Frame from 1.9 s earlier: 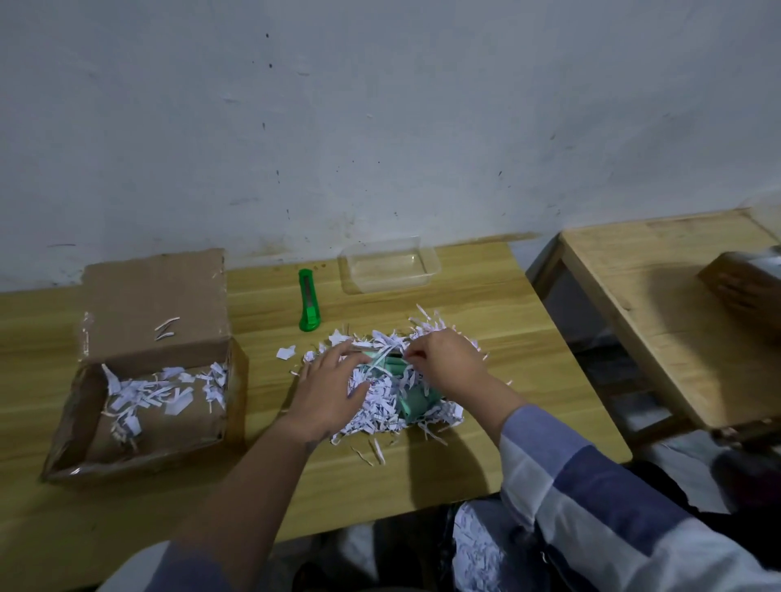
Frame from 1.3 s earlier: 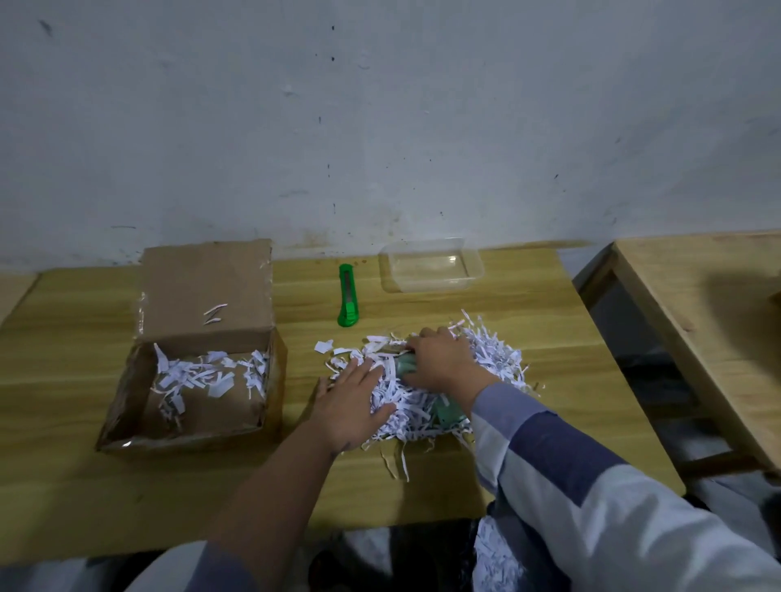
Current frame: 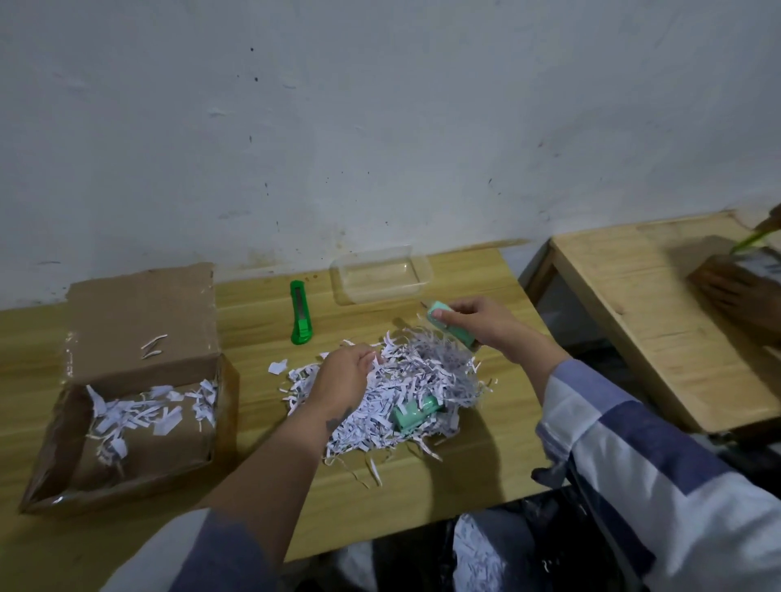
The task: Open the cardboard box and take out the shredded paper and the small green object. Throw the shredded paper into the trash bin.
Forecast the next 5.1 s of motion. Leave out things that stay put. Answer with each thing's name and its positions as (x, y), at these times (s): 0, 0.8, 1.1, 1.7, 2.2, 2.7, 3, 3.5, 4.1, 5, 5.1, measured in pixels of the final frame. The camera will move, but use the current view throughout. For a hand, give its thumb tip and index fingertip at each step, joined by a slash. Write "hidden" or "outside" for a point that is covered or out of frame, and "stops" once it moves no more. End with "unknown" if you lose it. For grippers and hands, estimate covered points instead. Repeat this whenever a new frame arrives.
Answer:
mint green bundle with metal piece: (451, 325) (461, 301) (463, 308) stops
mint green bundle: (415, 413) (415, 413) (415, 413) (409, 420) (412, 419) (410, 357) (408, 357) (474, 327) (481, 302) (491, 301) (491, 301)
left hand: (372, 350)/(385, 358) (393, 374)/(396, 361) (387, 373)/(394, 356) (382, 399)/(385, 370) (381, 403)/(384, 371) (418, 377)/(399, 337) (414, 376)/(412, 343) (452, 373)/(441, 336) (449, 385)/(441, 347) (377, 401)/(355, 347) (363, 418)/(337, 353)
right hand: (433, 312)/(438, 312) (449, 300)/(477, 294) (417, 345)/(416, 342) (400, 435)/(388, 400) (412, 437)/(396, 405) (412, 343)/(421, 335) (416, 364)/(417, 334) (473, 320)/(479, 327) (487, 295)/(489, 303) (441, 360)/(449, 376) (424, 371)/(433, 360)

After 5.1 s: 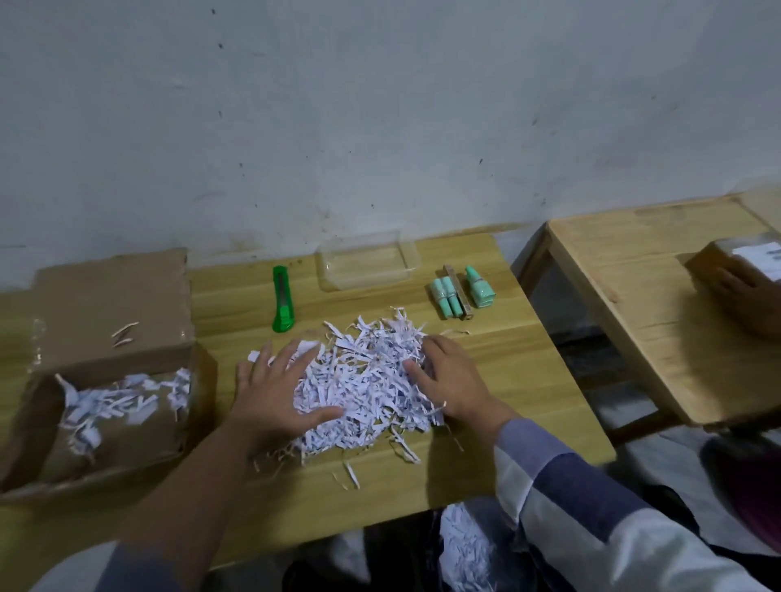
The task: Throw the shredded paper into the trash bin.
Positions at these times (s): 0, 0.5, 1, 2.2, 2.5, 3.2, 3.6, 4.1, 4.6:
pile of white shredded paper: (360, 386) (365, 378) (346, 376) (575, 527) (529, 588) (471, 556) stops
left hand: (341, 410)/(317, 342) (354, 423)/(330, 339) (349, 419)/(316, 338) (622, 591)/(559, 491) outside/(525, 536) (528, 575)/(508, 547) (560, 559)/(543, 527) (369, 489)/(356, 448) (320, 392)/(300, 356)
right hand: (406, 362)/(417, 349) (395, 362)/(407, 324) (359, 402)/(359, 333) (622, 581)/(629, 540) outside/(599, 591) (546, 581)/(547, 575) (608, 564)/(595, 535) (506, 464)/(506, 431) (423, 398)/(444, 362)

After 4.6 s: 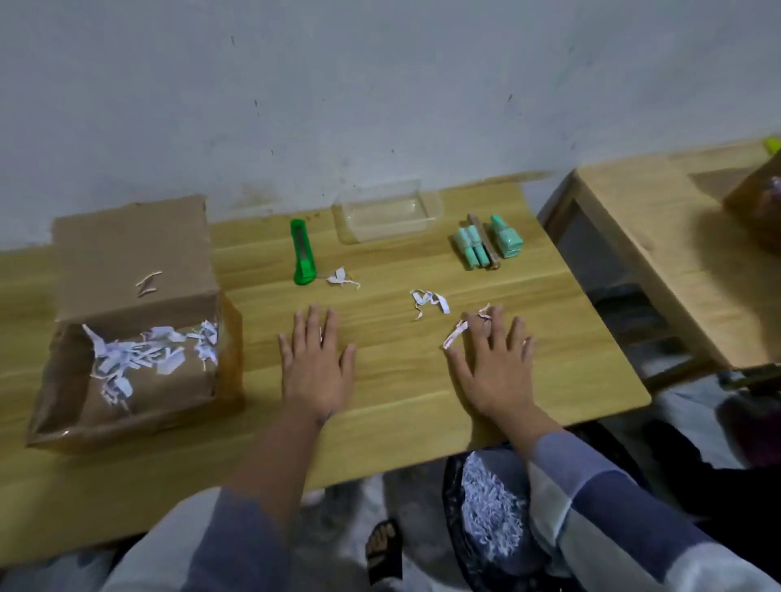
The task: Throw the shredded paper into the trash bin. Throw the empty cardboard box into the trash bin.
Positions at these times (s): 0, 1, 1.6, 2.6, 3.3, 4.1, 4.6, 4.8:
small bunch of white paper scraps: (430, 303) (502, 336) (523, 360) (540, 353) (586, 505) hidden hidden hidden
left hand: (349, 340)/(327, 306) (502, 357)/(495, 322) (493, 350)/(486, 313) (485, 362)/(480, 323) (484, 362)/(478, 324) (435, 374)/(442, 366) (164, 386)/(184, 365) (107, 384)/(84, 347)
right hand: (453, 344)/(473, 310) (520, 355)/(515, 329) (529, 363)/(542, 333) (547, 369)/(543, 370) (597, 466)/(600, 457) (580, 428)/(565, 414) (324, 381)/(315, 364) (245, 347)/(242, 330)

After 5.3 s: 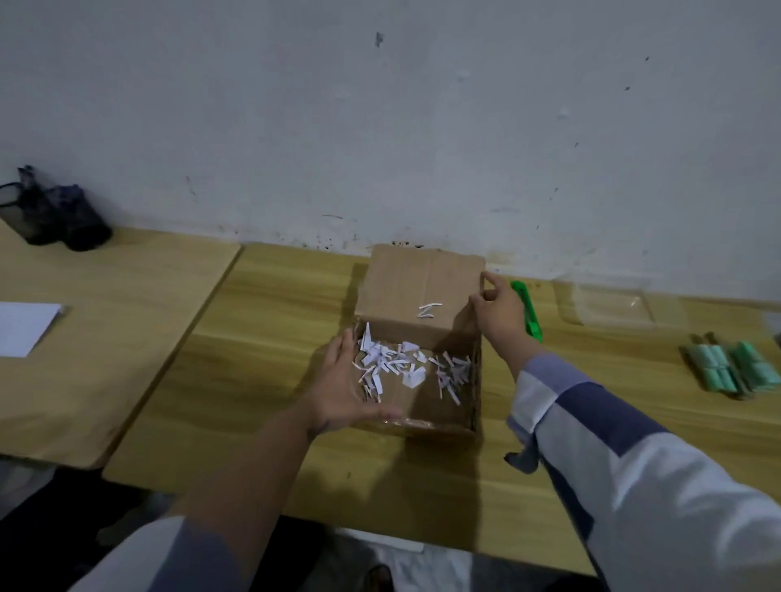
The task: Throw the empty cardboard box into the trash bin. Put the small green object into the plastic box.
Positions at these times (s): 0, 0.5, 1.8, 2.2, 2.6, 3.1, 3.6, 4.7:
brown cardboard box: (415, 360) (425, 337) outside outside outside outside outside hidden
mint green bundle with metal piece: (715, 367) (715, 367) (715, 367) (715, 367) (715, 367) (715, 367) (715, 367) (721, 349)
left hand: (402, 415)/(347, 327) (380, 303)/(366, 303) outside outside outside outside outside (635, 314)/(576, 267)
right hand: (474, 294)/(486, 273) (510, 260)/(496, 264) outside outside outside outside outside (707, 356)/(732, 356)

